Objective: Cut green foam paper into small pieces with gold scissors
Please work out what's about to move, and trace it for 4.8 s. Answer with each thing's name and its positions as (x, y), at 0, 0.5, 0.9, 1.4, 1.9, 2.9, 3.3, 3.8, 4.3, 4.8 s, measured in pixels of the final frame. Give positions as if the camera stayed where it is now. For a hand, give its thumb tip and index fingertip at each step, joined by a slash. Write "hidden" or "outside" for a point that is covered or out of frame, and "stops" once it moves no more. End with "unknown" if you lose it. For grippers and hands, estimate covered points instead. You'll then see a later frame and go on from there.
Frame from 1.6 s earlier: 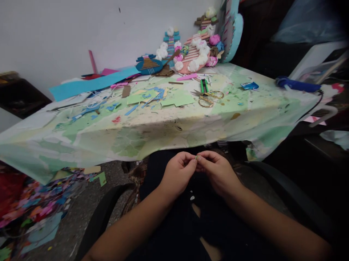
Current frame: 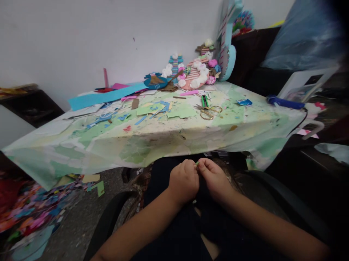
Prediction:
small green foam paper piece: (197, 165) (203, 166) (202, 167) (201, 165) (200, 165) (182, 148) (179, 149) (184, 151) (186, 152) (188, 153)
gold scissors: (208, 111) (208, 111) (208, 111) (208, 111) (208, 111) (205, 110) (213, 111) (221, 141) (217, 149) (223, 146)
left hand: (195, 168)/(195, 171) (199, 164)/(200, 175) (200, 164)/(202, 172) (199, 164)/(199, 172) (200, 167)/(201, 166) (184, 150)/(182, 149) (182, 149)/(181, 150) (186, 151)/(184, 152) (187, 152)/(186, 152) (190, 154)/(188, 155)
right hand: (198, 163)/(198, 169) (203, 167)/(204, 171) (203, 167)/(202, 166) (202, 166)/(201, 162) (201, 167)/(200, 164) (205, 114)/(208, 113) (212, 115)/(212, 117) (219, 140)/(213, 144) (216, 145)/(210, 148) (220, 148)/(222, 155)

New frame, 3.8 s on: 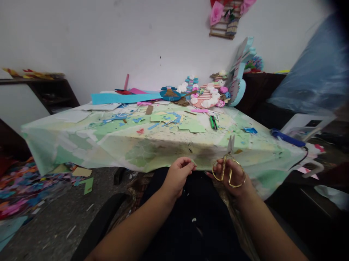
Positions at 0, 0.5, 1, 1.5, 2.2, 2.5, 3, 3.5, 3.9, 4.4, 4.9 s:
small green foam paper piece: (194, 163) (195, 164) (197, 166) (199, 169) (199, 169) (202, 172) (204, 175) (209, 179) (203, 169) (205, 172) (208, 176)
gold scissors: (229, 161) (225, 168) (230, 166) (224, 172) (230, 168) (217, 170) (216, 182) (214, 197) (230, 177) (215, 188) (216, 192)
left hand: (195, 164)/(193, 164) (196, 165)/(194, 165) (198, 167)/(197, 167) (201, 169)/(199, 169) (201, 170)/(199, 170) (202, 172)/(200, 171) (206, 175)/(204, 175) (212, 182)/(209, 180) (205, 172)/(202, 170) (208, 175)/(207, 176) (211, 178)/(209, 178)
right hand: (227, 160)/(220, 162) (223, 164)/(217, 165) (227, 167)/(227, 174) (218, 170)/(214, 175) (228, 165)/(223, 173) (214, 174)/(216, 184) (217, 189)/(221, 187) (213, 202)/(217, 197) (221, 175)/(220, 180) (204, 197)/(204, 182) (204, 197)/(206, 189)

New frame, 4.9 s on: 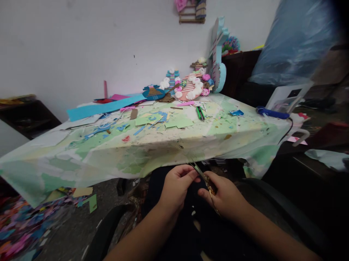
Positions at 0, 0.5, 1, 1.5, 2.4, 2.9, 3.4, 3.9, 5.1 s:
small green foam paper piece: (197, 170) (198, 173) (197, 170) (199, 175) (201, 178) (201, 173) (196, 168) (200, 175) (200, 177)
gold scissors: (207, 183) (210, 181) (213, 179) (208, 185) (209, 186) (213, 184) (211, 186) (212, 186) (211, 190)
left hand: (199, 171)/(199, 171) (201, 175)/(202, 176) (198, 171)/(196, 167) (201, 174)/(200, 175) (202, 177)/(199, 176) (200, 174)/(199, 170) (195, 169)/(197, 168) (201, 176)/(204, 180) (199, 179)/(201, 184)
right hand: (197, 191)/(200, 182) (203, 191)/(211, 188) (203, 185)/(209, 184) (199, 192)/(204, 188) (201, 195)/(206, 191) (204, 189)/(209, 190) (203, 193)/(208, 189) (203, 193)/(208, 187) (203, 198)/(210, 196)

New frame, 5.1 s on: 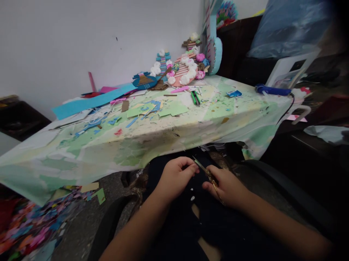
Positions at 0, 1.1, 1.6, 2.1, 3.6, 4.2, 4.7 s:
small green foam paper piece: (196, 164) (199, 168) (198, 168) (199, 168) (208, 174) (213, 173) (211, 171)
gold scissors: (209, 175) (210, 178) (210, 177) (211, 176) (224, 161) (229, 159) (231, 158)
left hand: (196, 166)/(198, 171) (198, 171)/(199, 176) (198, 171)/(201, 175) (200, 170)/(202, 175) (209, 170)/(206, 172) (216, 177)/(215, 174) (211, 168)/(211, 170)
right hand: (200, 185)/(208, 182) (202, 187)/(210, 184) (203, 185)/(211, 181) (203, 185)/(211, 181) (208, 168)/(215, 162) (214, 165)/(219, 159) (214, 168)/(220, 160)

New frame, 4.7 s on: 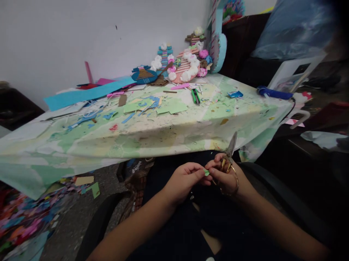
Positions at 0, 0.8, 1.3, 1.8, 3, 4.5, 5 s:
small green foam paper piece: (207, 173) (201, 171) (201, 171) (190, 163) (193, 163) (197, 171) (196, 171)
gold scissors: (227, 162) (223, 163) (223, 163) (210, 168) (204, 175) (221, 167) (219, 166)
left hand: (206, 171)/(207, 173) (202, 167)/(201, 170) (201, 167)/(202, 174) (191, 162)/(192, 167) (196, 164)/(196, 169) (199, 175)/(199, 182) (202, 176)/(199, 176)
right hand: (210, 170)/(217, 162) (204, 172)/(212, 162) (204, 172)/(212, 159) (200, 175)/(201, 170) (199, 179)/(202, 179) (203, 172)/(211, 169) (206, 167)/(211, 167)

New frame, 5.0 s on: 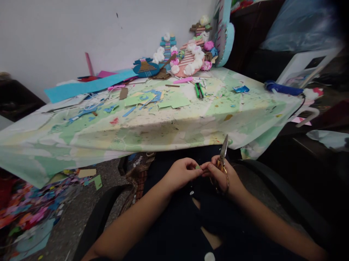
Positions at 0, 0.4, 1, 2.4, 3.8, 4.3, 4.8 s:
small green foam paper piece: (197, 167) (195, 160) (196, 160) (196, 162) (138, 127) hidden hidden
gold scissors: (222, 162) (209, 171) (206, 172) (205, 172) (202, 185) (179, 167) (202, 153)
left hand: (204, 171)/(200, 172) (198, 160)/(198, 164) (198, 161)/(199, 165) (196, 162)/(192, 169) (136, 123)/(136, 126) unknown
right hand: (208, 163)/(213, 163) (200, 176)/(205, 173) (198, 180)/(200, 175) (199, 178)/(203, 176) (201, 201)/(194, 191) (173, 175)/(176, 166) (197, 148)/(194, 150)

